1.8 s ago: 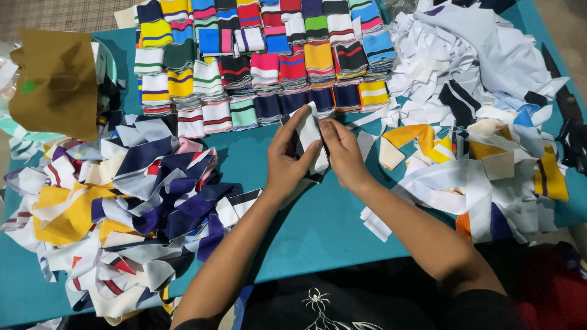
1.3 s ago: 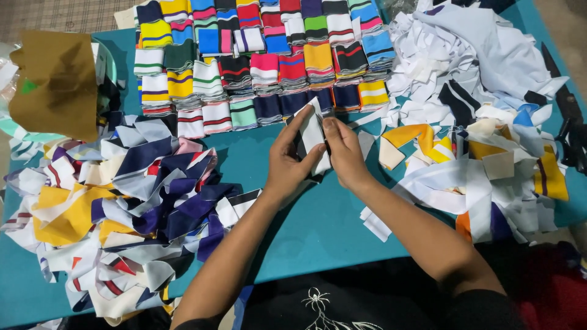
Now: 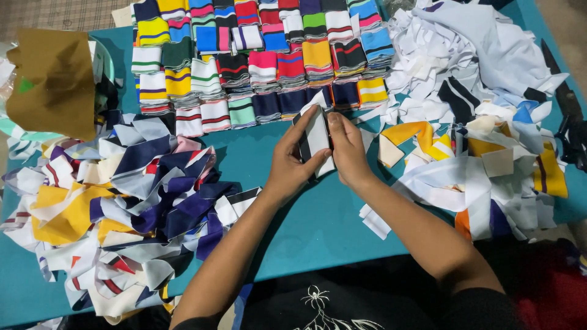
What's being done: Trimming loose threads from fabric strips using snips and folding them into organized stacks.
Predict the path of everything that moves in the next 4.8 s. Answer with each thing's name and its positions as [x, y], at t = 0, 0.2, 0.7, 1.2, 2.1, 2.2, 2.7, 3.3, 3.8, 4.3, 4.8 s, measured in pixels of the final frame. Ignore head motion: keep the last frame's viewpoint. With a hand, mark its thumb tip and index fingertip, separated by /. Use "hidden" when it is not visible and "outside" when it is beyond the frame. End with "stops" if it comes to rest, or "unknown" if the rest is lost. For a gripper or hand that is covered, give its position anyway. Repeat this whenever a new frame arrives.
white fabric strip with black stripe: [316, 139] [319, 140] [320, 141] [322, 142] [302, 162] [303, 166] [306, 164] stops
red and green thread snips: hidden hidden [333, 115] [334, 118] [350, 108] [361, 119] [332, 118] [336, 125] [331, 109] [332, 108] hidden
left hand: [332, 151]/[313, 105] [335, 155]/[318, 106] [335, 156]/[320, 108] [336, 157]/[323, 110] [301, 119]/[305, 99] [311, 127]/[321, 104] [311, 134]/[315, 113] [313, 132]/[312, 114] [298, 120]/[307, 110] [314, 131]/[310, 106] [314, 134]/[311, 107]
right hand: [330, 115]/[316, 117] [335, 111]/[319, 114] [338, 111]/[325, 114] [340, 109]/[324, 114] [349, 104]/[345, 127] [348, 94]/[341, 118] [321, 125]/[321, 132] [320, 136]/[322, 135] [333, 113]/[326, 109] [334, 106]/[343, 134] [330, 104]/[343, 135]

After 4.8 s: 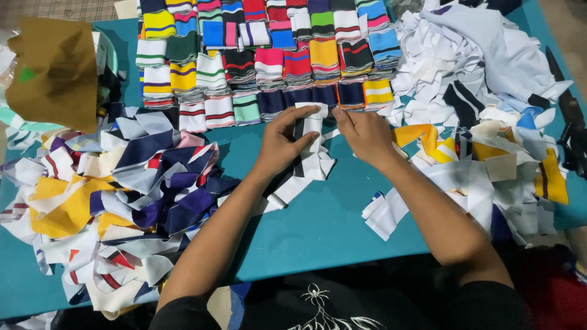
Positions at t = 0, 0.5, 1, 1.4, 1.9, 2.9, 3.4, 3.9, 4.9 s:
red and green thread snips: hidden hidden hidden hidden hidden hidden hidden [335, 113] [346, 131]
left hand: [319, 135]/[317, 108] [320, 134]/[316, 106] [324, 143]/[323, 115] [323, 142]/[322, 115] [325, 143]/[323, 113] [329, 150]/[326, 111] [327, 152]/[325, 108] [328, 148]/[322, 100] [319, 131]/[318, 129]
right hand: [336, 106]/[347, 137] [337, 108]/[351, 144] [334, 108]/[352, 141] [332, 108]/[353, 140] [331, 108]/[351, 139] [329, 111]/[348, 139] [329, 109]/[349, 139] [348, 104]/[339, 127] [346, 137]/[340, 134]

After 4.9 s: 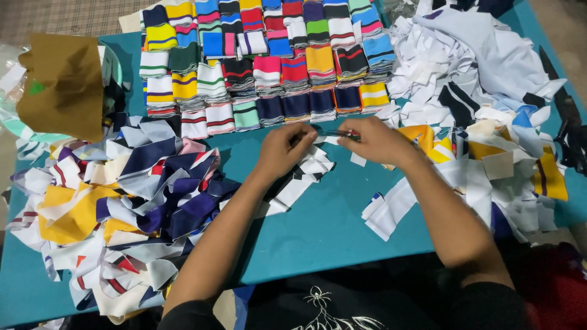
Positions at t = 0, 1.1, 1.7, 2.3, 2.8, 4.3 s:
white fabric strip with black stripe: [305, 171] [304, 174] [298, 173] [292, 170] [283, 166] [295, 165]
red and green thread snips: [343, 135] [439, 47] [399, 96] [356, 133] hidden [284, 71]
white fabric offcuts: [358, 159] [426, 74] hidden hidden hidden hidden
left hand: [316, 135]/[316, 133] [314, 137]/[315, 142] [309, 139]/[314, 111] [288, 119]/[306, 97] [291, 114]/[307, 91] [285, 124]/[321, 117]
right hand: [343, 141]/[337, 138] [424, 67]/[425, 55] [404, 101]/[400, 97] [355, 139]/[348, 132] [272, 51]/[274, 13] [318, 110]/[299, 109]

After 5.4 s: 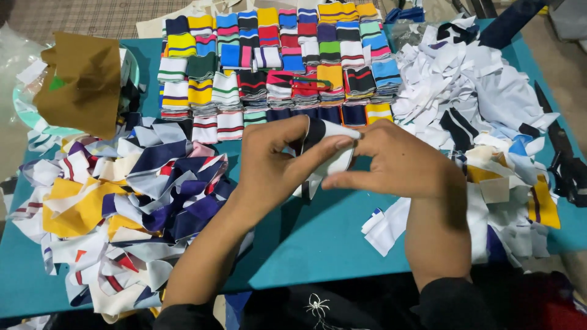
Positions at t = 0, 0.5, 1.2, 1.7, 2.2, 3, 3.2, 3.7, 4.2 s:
white fabric strip with black stripe: [326, 156] [348, 146] [351, 118] [341, 165] [316, 176] [315, 174] [314, 174] [314, 173] [314, 168]
left hand: [343, 139]/[293, 160] [342, 180]/[357, 153] [345, 143]/[342, 117] [320, 149]/[330, 146] [312, 120]/[315, 136] [317, 105]/[320, 108] [314, 101]/[321, 107] [311, 101]/[318, 110] [311, 102]/[313, 105]
right hand: [325, 187]/[365, 178] [375, 116]/[356, 112] [371, 65]/[355, 61] [342, 85]/[338, 113] [322, 126]/[317, 125] [322, 106]/[316, 110] [322, 104]/[313, 110] [325, 101]/[315, 109] [320, 100]/[320, 102]

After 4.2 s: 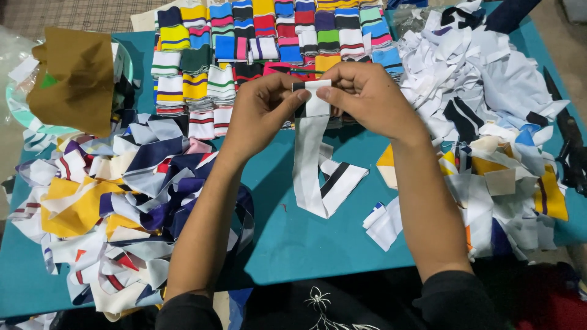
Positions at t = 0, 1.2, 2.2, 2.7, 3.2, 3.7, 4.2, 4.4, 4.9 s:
white fabric strip with black stripe: [312, 163] [312, 151] [314, 149] [320, 137] [340, 134] [306, 187] [300, 191] stops
left hand: [307, 93]/[309, 97] [298, 101]/[307, 97] [302, 96]/[303, 75] [309, 94]/[313, 90] [316, 206]/[333, 194] [311, 124]/[317, 122] [311, 139]/[312, 133] [310, 138]/[313, 131] [300, 135]/[312, 136]
right hand: [317, 91]/[317, 93] [322, 99]/[316, 87] [315, 94]/[315, 93] [318, 86]/[313, 81] [385, 47]/[385, 42] [330, 107]/[330, 102] [314, 136]/[311, 133] [314, 139]/[311, 135] [327, 140]/[317, 136]

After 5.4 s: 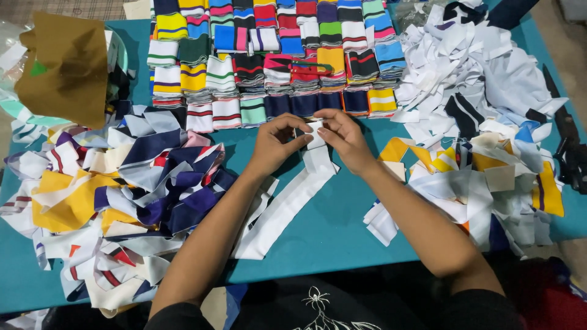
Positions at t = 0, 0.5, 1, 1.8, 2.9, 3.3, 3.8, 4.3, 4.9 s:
left hand: [312, 138]/[311, 126] [306, 127]/[305, 126] [310, 129]/[310, 129] [312, 137]/[311, 127] [309, 129]/[311, 130] [309, 132]/[312, 128] [309, 137]/[314, 125] [306, 128]/[310, 127] [311, 137]/[311, 131]
right hand: [320, 128]/[313, 115] [312, 132]/[308, 132] [314, 133]/[310, 128] [319, 129]/[313, 106] [319, 126]/[315, 123] [317, 129]/[314, 123] [330, 124]/[321, 122] [314, 134]/[310, 128] [318, 131]/[312, 130]

